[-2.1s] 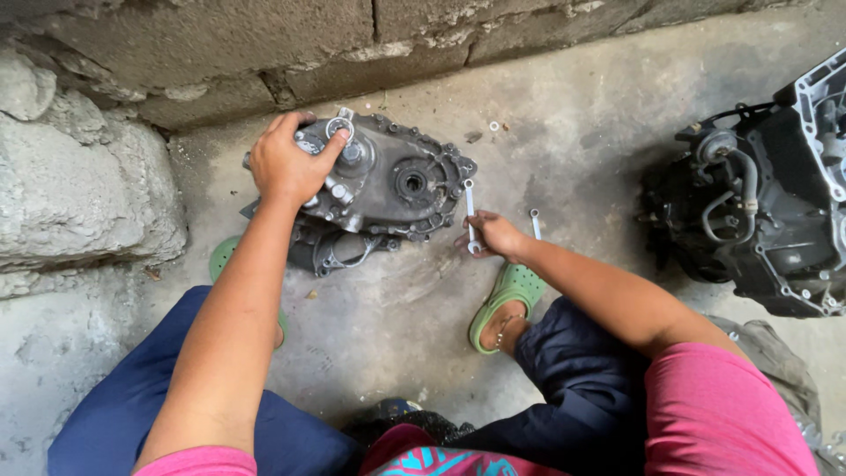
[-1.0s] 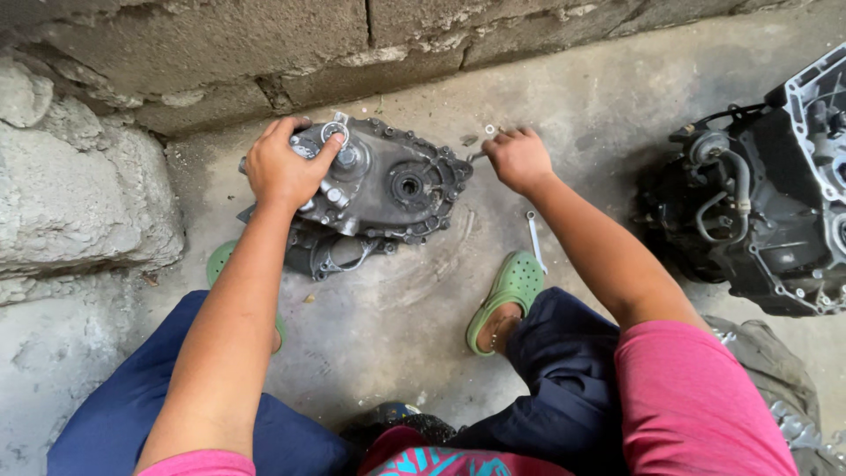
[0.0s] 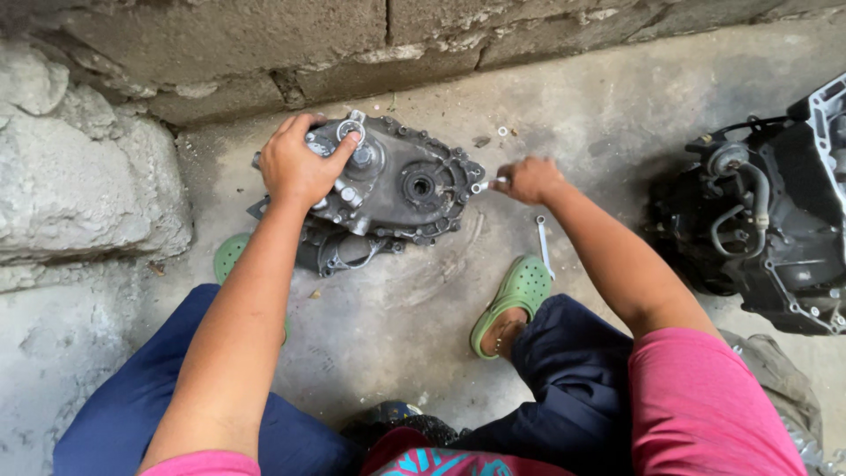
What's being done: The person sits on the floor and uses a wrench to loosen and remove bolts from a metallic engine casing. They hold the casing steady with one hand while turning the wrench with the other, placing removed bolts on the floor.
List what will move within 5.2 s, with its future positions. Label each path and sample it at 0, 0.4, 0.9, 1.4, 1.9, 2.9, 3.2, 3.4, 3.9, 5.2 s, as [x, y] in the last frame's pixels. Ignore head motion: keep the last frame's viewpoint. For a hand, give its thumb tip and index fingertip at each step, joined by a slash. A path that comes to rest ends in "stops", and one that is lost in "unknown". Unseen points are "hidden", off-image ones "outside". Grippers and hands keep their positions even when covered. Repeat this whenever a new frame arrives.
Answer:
silver combination wrench: [504, 181] [497, 167] [483, 228] [469, 221] [504, 194] [378, 258] [398, 258] [417, 225] [381, 268] [388, 267]
right hand: [489, 188]/[499, 183] [488, 170]/[494, 172] [479, 211]/[477, 223] [473, 204]/[464, 216] [494, 198]/[499, 200] [382, 241]/[374, 248] [386, 241]/[379, 246] [413, 218]/[421, 218] [383, 250]/[372, 258] [388, 251]/[380, 261]

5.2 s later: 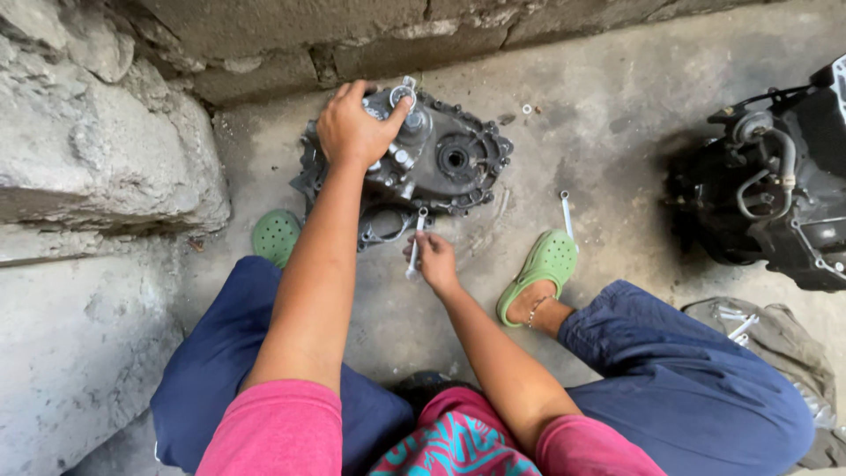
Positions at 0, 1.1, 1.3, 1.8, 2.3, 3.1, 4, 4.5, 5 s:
silver combination wrench: [416, 243] [459, 221] [452, 252] [446, 249] [438, 237] [506, 206] [523, 158] [542, 114] [499, 206]
grey metal engine casing: [403, 163] [406, 162] [405, 164] [406, 162] [405, 162] [405, 163] [417, 148] [424, 129] [428, 135]
left hand: [408, 100]/[372, 92] [406, 103]/[372, 92] [408, 103]/[372, 94] [408, 101]/[372, 90] [408, 101]/[373, 91] [415, 190]/[389, 88] [442, 139]/[394, 75] [476, 130]/[414, 80] [429, 159]/[371, 108]
right hand: [417, 227]/[408, 238] [455, 218]/[455, 223] [454, 237]/[444, 245] [448, 235]/[438, 244] [443, 225]/[433, 234] [507, 186]/[510, 197] [523, 140]/[513, 139] [534, 91]/[531, 100] [492, 192]/[484, 202]

